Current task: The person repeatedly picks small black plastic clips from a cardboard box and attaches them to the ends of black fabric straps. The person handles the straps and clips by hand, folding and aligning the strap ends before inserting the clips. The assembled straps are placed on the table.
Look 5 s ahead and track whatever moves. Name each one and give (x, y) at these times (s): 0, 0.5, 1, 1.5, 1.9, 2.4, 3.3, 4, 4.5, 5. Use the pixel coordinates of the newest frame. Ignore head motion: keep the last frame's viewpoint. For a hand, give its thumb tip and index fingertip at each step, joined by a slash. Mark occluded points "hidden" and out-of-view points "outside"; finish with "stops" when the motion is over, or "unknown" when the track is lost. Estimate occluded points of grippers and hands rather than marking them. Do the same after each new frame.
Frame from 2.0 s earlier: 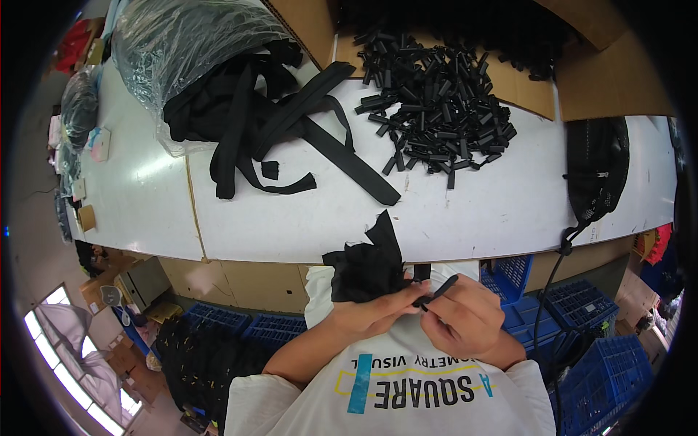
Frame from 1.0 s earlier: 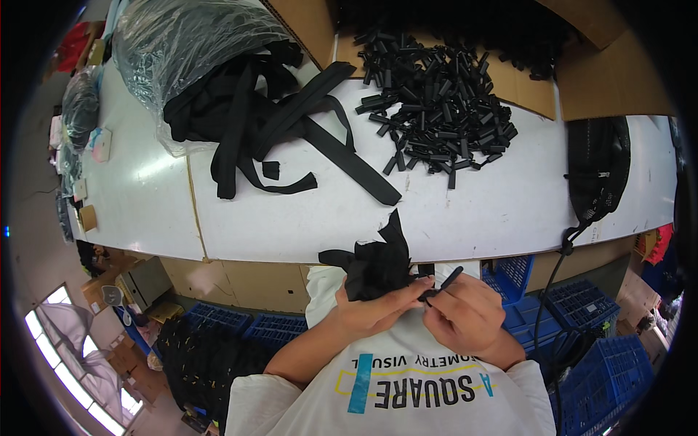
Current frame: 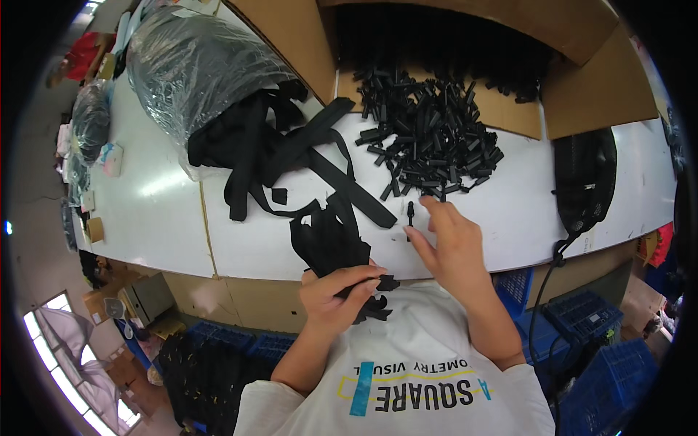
bunch of black fabric straps: (333, 249) (342, 241) (354, 237) (358, 244) (368, 258) (380, 259) (389, 266) (371, 251) (350, 262) (356, 268)
small black clip with pull tab: (410, 218) (455, 265) (451, 272) (432, 291) (421, 295) (419, 297) hidden (430, 286) (429, 293) (435, 307)
left hand: (372, 279)/(373, 271) (383, 272)/(382, 266) (392, 264)/(391, 255) (393, 278)/(402, 267) (398, 290)/(412, 281) (399, 293)/(411, 284) (400, 304)/(407, 301) (397, 289)/(401, 280) (395, 298)/(399, 284) (401, 303)/(404, 300)
right hand: (416, 232)/(426, 207) (451, 243)/(449, 234) (457, 266)/(454, 262) (426, 294)/(424, 284) (426, 295)/(428, 289) (422, 302)/(425, 293) (420, 317)/(419, 305) (435, 279)/(439, 262) (409, 302)/(409, 292) (417, 310)/(427, 312)

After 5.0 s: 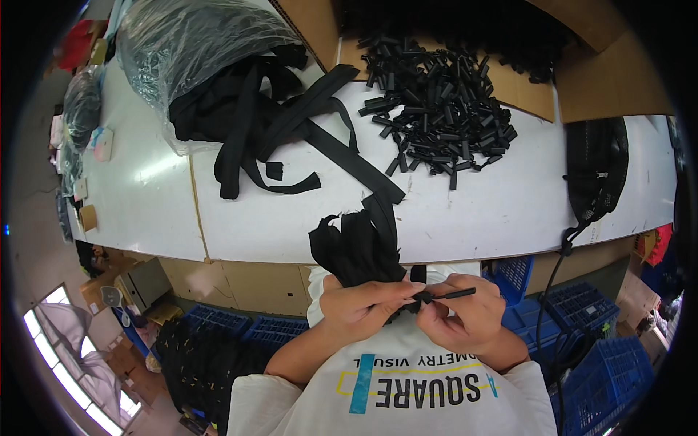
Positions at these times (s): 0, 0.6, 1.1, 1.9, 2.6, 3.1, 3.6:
bunch of black fabric straps: (359, 251) (362, 254) (373, 266) (370, 266) (376, 261) (378, 260) (371, 259)
small black clip with pull tab: (446, 295) (445, 285) (427, 279) (418, 277) (431, 278) (431, 276) (445, 290)
left hand: (408, 290)/(411, 287) (407, 289)/(414, 288) (409, 299)/(418, 298) (408, 295)/(419, 291) (408, 297)/(419, 295) (412, 294)/(421, 293) (421, 307)/(419, 295)
right hand: (426, 298)/(437, 301) (421, 303)/(431, 294) (414, 314)/(429, 293) (418, 304)/(426, 293) (414, 311)/(427, 293) (417, 308)/(429, 289) (425, 307)/(432, 300)

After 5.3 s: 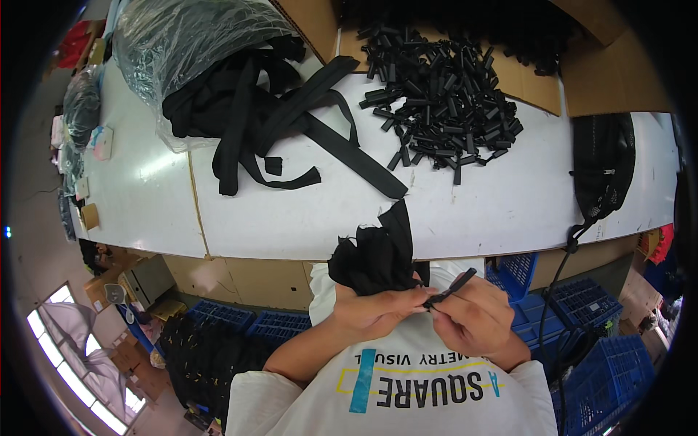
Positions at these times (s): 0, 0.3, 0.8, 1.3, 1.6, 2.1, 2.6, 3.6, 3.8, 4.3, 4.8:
bunch of black fabric straps: (374, 261) (390, 259) (391, 266) (392, 265) (395, 258) (394, 250) (394, 251) (387, 248) (371, 239) (323, 227) (396, 226)
small black clip with pull tab: (450, 289) (435, 286) (436, 288) (433, 289) (432, 283) (434, 282) hidden hidden hidden (540, 216) hidden
single black fabric strap: hidden hidden hidden hidden hidden (444, 299) (446, 312) (444, 215) (437, 227) (509, 236) (449, 310)
left hand: (420, 303)/(419, 293) (427, 303)/(424, 301) (416, 301)/(421, 302) (421, 303)/(424, 300) (428, 305)/(428, 294) (429, 304)/(429, 287) (425, 300)/(439, 290) (415, 294)/(428, 298) (405, 277)/(414, 282) (345, 261)/(348, 266) (419, 278)/(428, 288)
right hand: (435, 306)/(438, 297) (431, 311)/(438, 308) (418, 317)/(428, 306) (422, 316)/(432, 307) (426, 311)/(437, 302) (435, 301)/(443, 295) (460, 323)/(467, 318) (423, 236)/(424, 207) (430, 231)/(437, 221) (599, 250)/(582, 227) (457, 305)/(462, 304)

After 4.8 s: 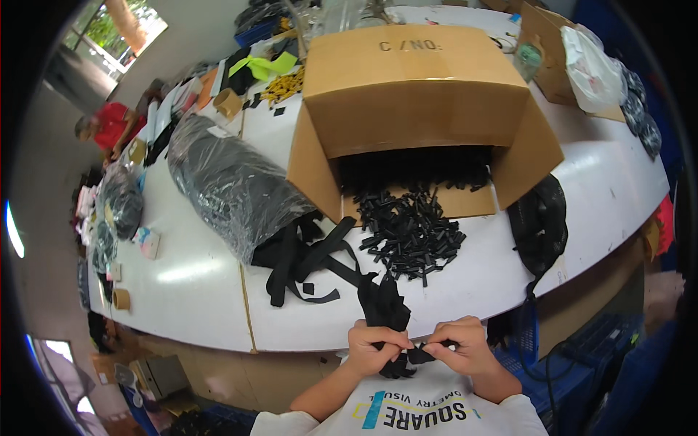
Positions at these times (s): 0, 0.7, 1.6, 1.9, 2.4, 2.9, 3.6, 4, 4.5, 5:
bunch of black fabric straps: (385, 313) (414, 307) (391, 324) (386, 323) (362, 307) (355, 304) (377, 307) (391, 307) (393, 305) (398, 307)
single black fabric strap: (423, 353) (445, 347) (452, 333) (444, 330) (509, 256) (486, 240) (478, 290) (470, 316) (467, 323) (464, 322)
small black clip with pull tab: hidden hidden hidden hidden (457, 229) (467, 232) (450, 273) (434, 312) (426, 307) (433, 305)
left hand: (403, 340)/(408, 343) (438, 351)/(428, 341) (421, 340)/(420, 338) (417, 336)/(418, 332) (395, 324)/(393, 320) (389, 323)/(384, 325) (411, 329)/(407, 327) (424, 328)/(425, 319) stops
right hand: (426, 348)/(430, 348) (434, 341)/(435, 346) (432, 332)/(436, 335) (427, 331)/(432, 329) (459, 236)/(460, 222) (476, 236)/(478, 234) (454, 291)/(453, 282) (449, 315)/(447, 304) (446, 322)/(436, 315) (442, 322)/(434, 317)

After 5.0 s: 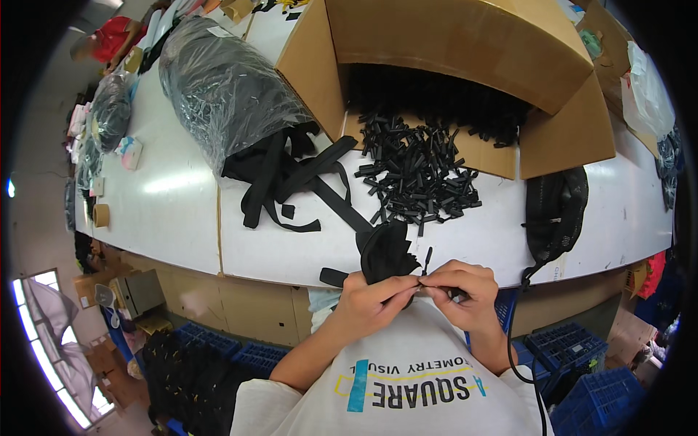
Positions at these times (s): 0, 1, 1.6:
bunch of black fabric straps: (386, 255) (376, 260) (350, 264)
single black fabric strap: (457, 294) (449, 306) (433, 283)
small black clip with pull tab: (426, 264) (423, 262) (412, 271)
left hand: (412, 287)/(417, 278) (407, 290)/(411, 280) (391, 292)/(390, 284)
right hand: (432, 287)/(425, 279) (430, 300)/(413, 282) (407, 291)/(406, 276)

